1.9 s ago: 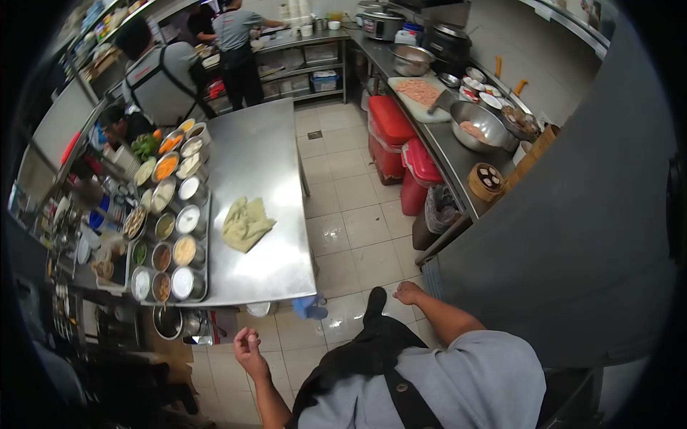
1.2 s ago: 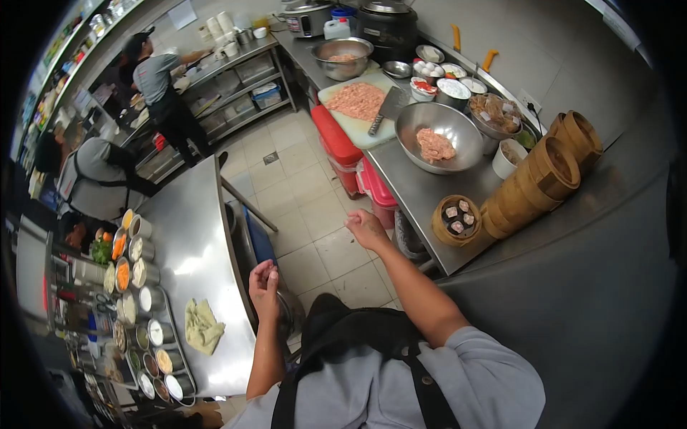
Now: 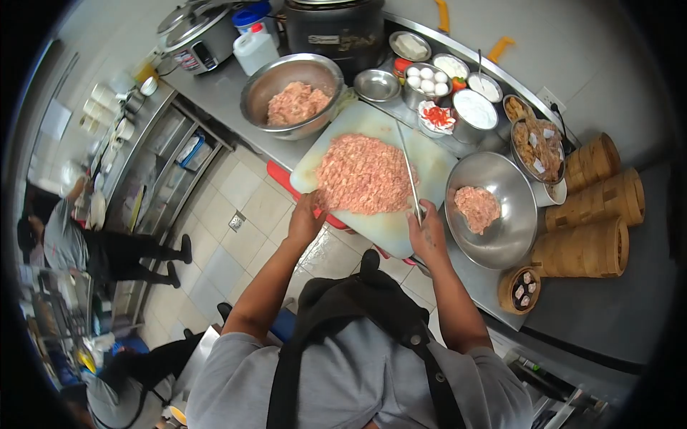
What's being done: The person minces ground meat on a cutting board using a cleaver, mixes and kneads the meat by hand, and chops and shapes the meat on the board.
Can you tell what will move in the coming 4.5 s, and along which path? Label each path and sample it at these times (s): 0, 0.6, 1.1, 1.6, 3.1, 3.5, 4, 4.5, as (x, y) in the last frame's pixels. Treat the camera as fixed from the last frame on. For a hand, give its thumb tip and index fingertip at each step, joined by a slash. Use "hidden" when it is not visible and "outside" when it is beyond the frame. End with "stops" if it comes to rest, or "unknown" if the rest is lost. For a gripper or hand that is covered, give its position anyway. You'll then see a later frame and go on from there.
steel meat cleaver: (409, 172) (426, 198) (405, 228) (407, 184) (378, 186) (368, 159) (363, 166) (396, 185)
finely minced pink meat: (365, 174) (365, 174) (365, 174) (365, 170) (357, 165) (359, 156) (351, 170) (358, 178)
left hand: (327, 212)/(320, 191) (324, 200)/(322, 157) (328, 193)/(327, 148) (341, 175)/(330, 145) (349, 160)/(337, 140) (351, 141)/(350, 136) (357, 123)/(363, 119) (352, 138)/(361, 134)
right hand: (412, 215)/(422, 204) (419, 248)/(423, 245) (394, 273)/(389, 276) (399, 215)/(398, 224) (372, 211)/(371, 228) (369, 196)/(379, 206) (367, 209)/(375, 221) (385, 226)/(376, 241)

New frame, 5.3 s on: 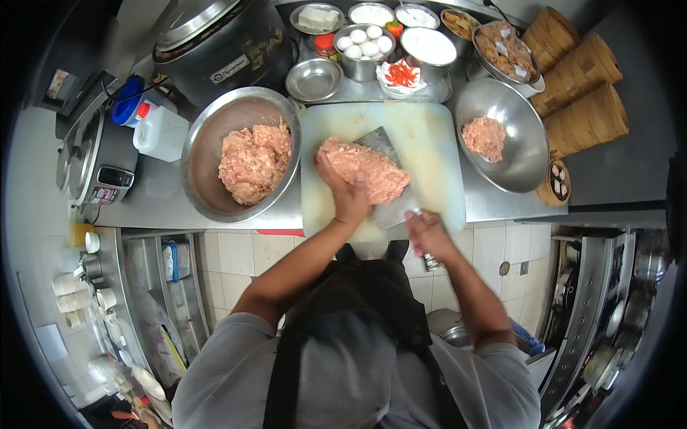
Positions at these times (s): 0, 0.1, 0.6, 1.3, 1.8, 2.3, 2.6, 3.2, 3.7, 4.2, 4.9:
steel meat cleaver: (392, 193) (404, 164) (442, 126) (456, 120) (443, 179) (458, 154) (460, 165) (445, 158) (425, 172) (443, 170) (425, 167)
finely minced pink meat: (363, 171) (370, 161) (391, 155) (383, 165) (377, 168) (378, 168) (379, 169) (378, 170) (367, 173) (376, 173) (368, 176)
left hand: (366, 173)/(321, 154) (375, 162)/(331, 153) (374, 161)/(359, 134) (365, 177)/(355, 157) (357, 184)/(348, 163) (353, 185)/(346, 164) (352, 185)/(345, 164) (349, 190)/(341, 167) (347, 190)/(339, 167) (346, 193)/(338, 172) (342, 194)/(335, 173)
right hand: (407, 212)/(412, 229) (427, 190)/(438, 205) (475, 182)/(479, 177) (466, 184)/(469, 184) (465, 209)/(469, 211) (470, 208)/(473, 209) (470, 215)/(474, 217) (470, 202)/(472, 202) (443, 200)/(449, 197) (470, 211)/(473, 211) (451, 199)/(452, 200)

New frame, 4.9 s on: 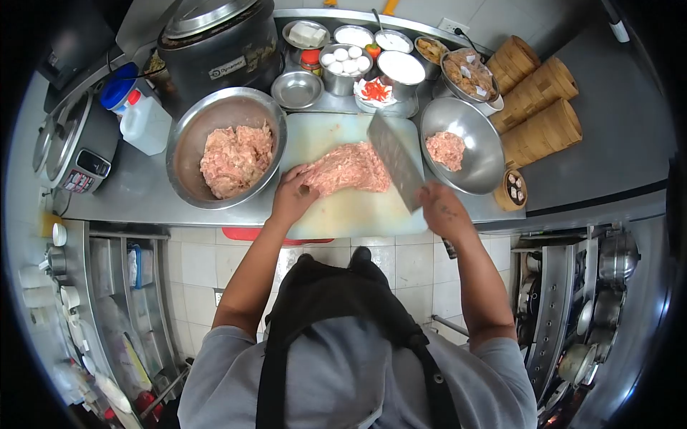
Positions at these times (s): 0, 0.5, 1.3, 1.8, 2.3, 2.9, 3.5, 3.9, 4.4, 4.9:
steel meat cleaver: (396, 163) (403, 157) (406, 168) (399, 132) (378, 174) (371, 206) (373, 149) (369, 139) (361, 185) (347, 191)
left hand: (318, 191)/(312, 172) (318, 193)/(312, 174) (312, 196)/(307, 177) (313, 193)/(308, 177) (309, 195)/(305, 179) (304, 199)/(303, 184) (299, 204)/(298, 186) (282, 217)/(283, 202) (270, 221)/(271, 210) (255, 224)/(260, 219)
right hand: (419, 189)/(419, 192) (411, 197)/(413, 198) (426, 197)/(430, 196) (404, 183)/(407, 186) (397, 194)/(401, 193) (391, 233)/(398, 235) (386, 204)/(394, 207) (383, 198)/(388, 199) (383, 210)/(391, 212) (378, 226)/(387, 228)

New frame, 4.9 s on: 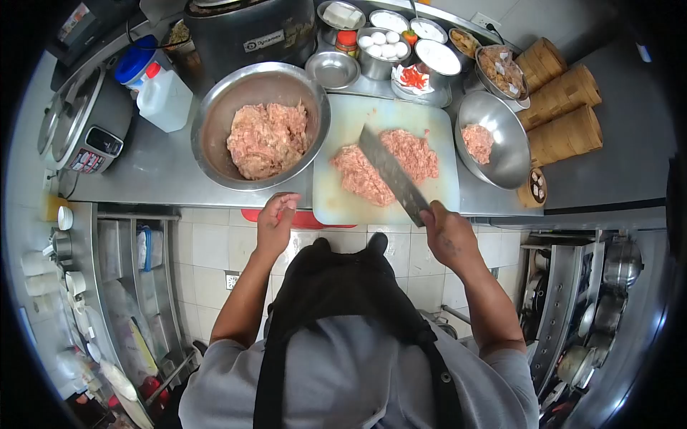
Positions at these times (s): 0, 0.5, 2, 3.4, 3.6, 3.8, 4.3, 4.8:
steel meat cleaver: (395, 177) (457, 189) (404, 145) (390, 168) (384, 174) (390, 177) (532, 146) (539, 125)
finely minced pink meat: (384, 165) (384, 165) (385, 164) (366, 156) (364, 159) (374, 157) (516, 122) (495, 152)
left hand: (293, 207)/(297, 202) (352, 194)/(332, 169) (360, 165)/(337, 149) (366, 155)/(342, 132) (367, 157)/(343, 133) (381, 155)/(359, 128) (516, 114)/(498, 89) (496, 134)/(490, 130)
right hand: (426, 215)/(433, 217) (471, 227)/(473, 233) (426, 176)/(427, 168) (399, 183)/(397, 193) (391, 186)/(388, 194) (399, 189)/(394, 195) (537, 169)/(534, 173) (555, 157)/(553, 160)

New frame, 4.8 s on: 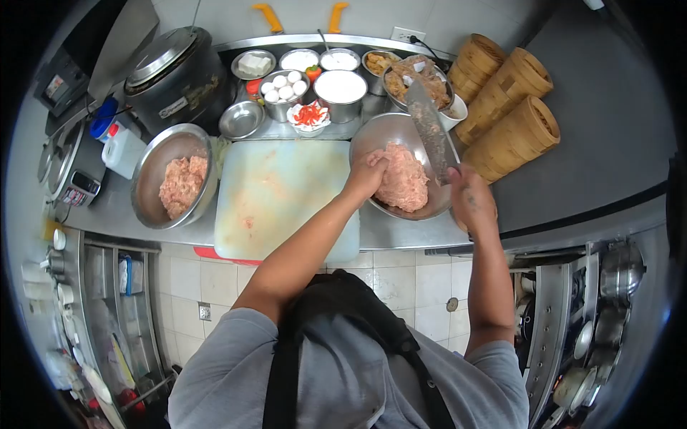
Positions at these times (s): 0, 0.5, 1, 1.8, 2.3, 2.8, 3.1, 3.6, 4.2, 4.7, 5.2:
steel meat cleaver: (432, 134) (375, 154) (308, 198) (296, 196) (296, 196) (296, 196) (296, 196) (296, 196) (296, 196) (317, 200) (333, 214)
large lump of coarse ground meat: (181, 187) (181, 187) (181, 187) (194, 192) (190, 190) (175, 184) (162, 187) (138, 178) (174, 144) (257, 189) (258, 190)
large steel mixing bowl: (174, 176) (174, 176) (174, 176) (173, 181) (174, 181) (164, 184) (163, 191) stops
left hand: (384, 158)/(384, 154) (197, 147)/(201, 139) (170, 166)/(163, 167) (182, 157)/(183, 166) (181, 154)/(200, 166) (152, 156)/(177, 159) (144, 156)/(175, 161) (125, 143)/(148, 146) (145, 91)/(179, 107) (262, 194)/(256, 175) (262, 208)/(248, 177)
right hand: (454, 170)/(457, 174) (404, 193)/(402, 200) (332, 229)/(339, 221) (191, 202)/(211, 194) (193, 213)/(206, 204) (187, 206)/(204, 188) (171, 204)/(175, 163) (152, 190)/(143, 157) (187, 175)/(206, 128) (338, 235)/(345, 213) (365, 257)/(368, 234)

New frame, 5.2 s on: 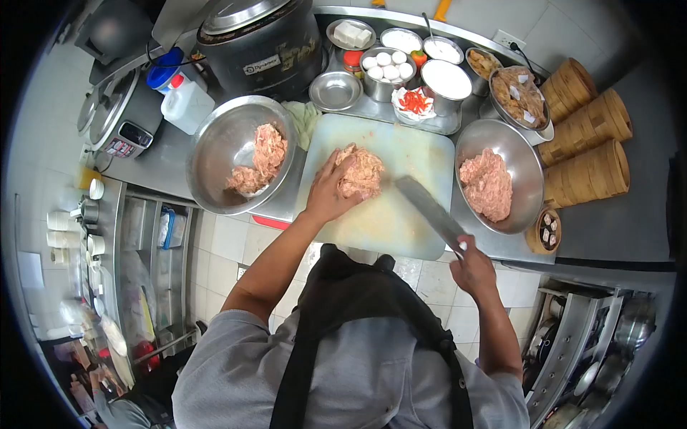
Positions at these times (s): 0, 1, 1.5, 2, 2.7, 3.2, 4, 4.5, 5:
steel meat cleaver: (430, 212) (487, 182) (503, 195) (463, 194) (427, 203) (420, 213) (477, 226) (458, 213) (436, 205)
large lump of coarse ground meat: (360, 174) (384, 172) (393, 175) (387, 176) (360, 175) (360, 175) (383, 174) (379, 175) (366, 176)
handful of ground meat: (269, 149) (269, 149) (269, 149) (269, 149) (274, 144) (249, 141) (391, 170) (384, 173) hidden
left hand: (363, 195)/(353, 159) (423, 187)/(419, 156) (409, 180)/(399, 144) (390, 194)/(397, 156) (282, 154)/(264, 131) (254, 132)/(265, 122) (399, 187)/(405, 159) (393, 193)/(402, 156) (262, 172)/(253, 151)
right hand: (457, 263)/(465, 241) (495, 240)/(493, 246) (505, 250)/(502, 256) (475, 240)/(472, 244) (421, 252)/(419, 260) (412, 262)/(408, 270) (469, 276)/(462, 285) (458, 265)/(455, 271) (437, 257)/(433, 265)

